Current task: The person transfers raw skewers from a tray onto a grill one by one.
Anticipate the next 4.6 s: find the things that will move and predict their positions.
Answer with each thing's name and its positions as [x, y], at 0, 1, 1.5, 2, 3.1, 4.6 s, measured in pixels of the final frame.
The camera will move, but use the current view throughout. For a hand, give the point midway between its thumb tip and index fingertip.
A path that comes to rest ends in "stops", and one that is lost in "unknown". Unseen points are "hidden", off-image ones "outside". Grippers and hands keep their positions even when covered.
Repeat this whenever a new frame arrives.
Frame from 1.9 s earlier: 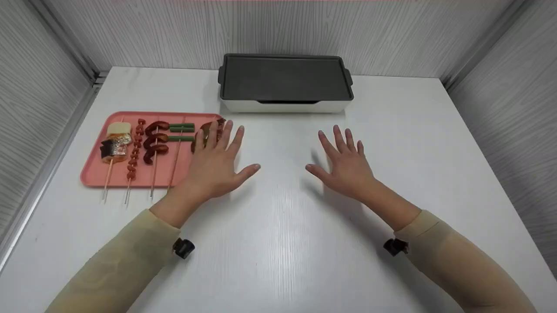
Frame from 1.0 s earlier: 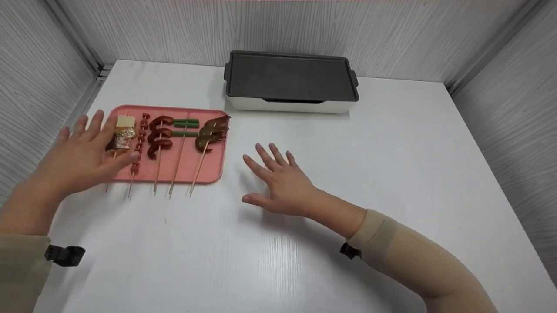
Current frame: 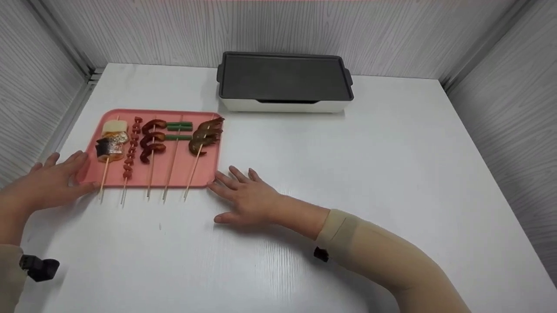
skewer with tofu and fish chunks: [110, 147] [110, 147] [107, 148] [98, 149] [95, 149] [106, 147]
skewer with small red meat pieces: [131, 153] [131, 153] [133, 153] [125, 154] [119, 153] [118, 153]
skewer with curled dark red sausages: [153, 144] [153, 144] [148, 145] [134, 147] [125, 147] [131, 145]

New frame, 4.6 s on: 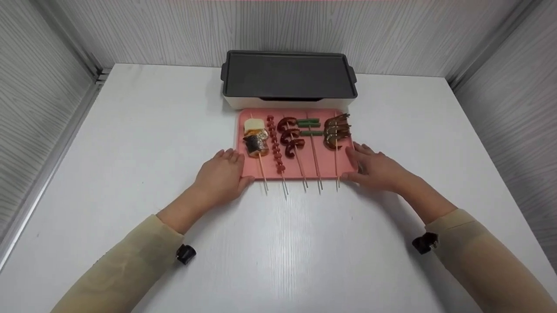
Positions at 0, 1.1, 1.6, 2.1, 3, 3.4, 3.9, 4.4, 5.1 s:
skewer with tofu and fish chunks: [257, 143] [257, 143] [257, 143] [257, 142] [255, 145] [255, 149] [257, 148] [255, 135] [245, 90]
left hand: [244, 162] [252, 170] [264, 179] [265, 180] [257, 180] [255, 184] [254, 186] [249, 178] [243, 134]

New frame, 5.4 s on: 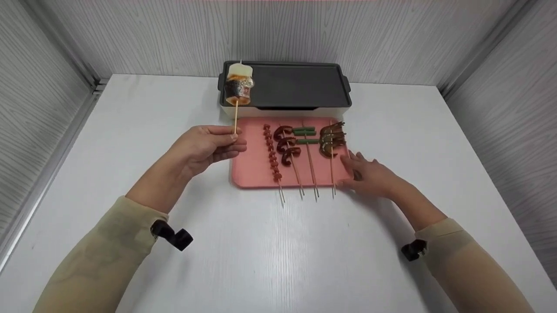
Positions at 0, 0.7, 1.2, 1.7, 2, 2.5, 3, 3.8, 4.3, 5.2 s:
left hand: [237, 131] [232, 114] [233, 113] [234, 114] [235, 116] [239, 134] [254, 168] [272, 192] [278, 192] [277, 189]

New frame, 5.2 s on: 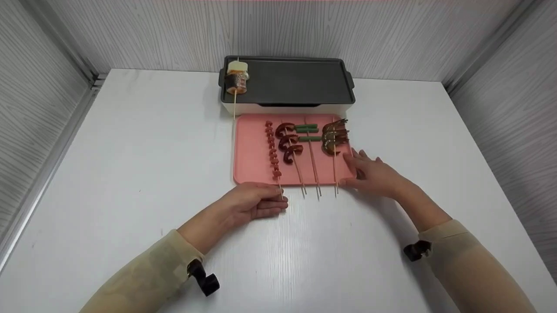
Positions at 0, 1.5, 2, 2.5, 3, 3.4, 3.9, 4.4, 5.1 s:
skewer with small red meat pieces: [273, 155] [271, 152] [269, 145] [267, 121] [264, 97] [257, 86] stops
left hand: [278, 187] [272, 190] [268, 188] [266, 167] [264, 139] [261, 121] [261, 114] [260, 114] [259, 108]

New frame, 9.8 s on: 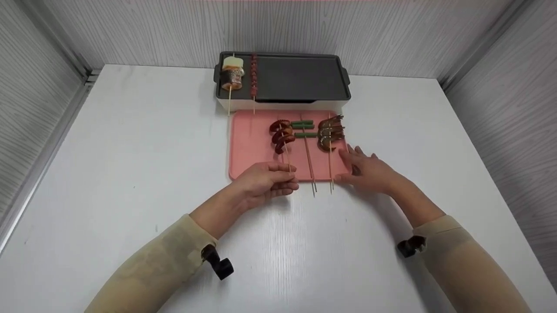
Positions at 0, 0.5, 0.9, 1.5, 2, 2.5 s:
skewer with curled dark red sausages: [283, 139] [285, 140] [286, 139] [289, 128] [289, 100] [276, 77]
left hand: [291, 169] [291, 169] [291, 169] [292, 167] [290, 145] [282, 114]

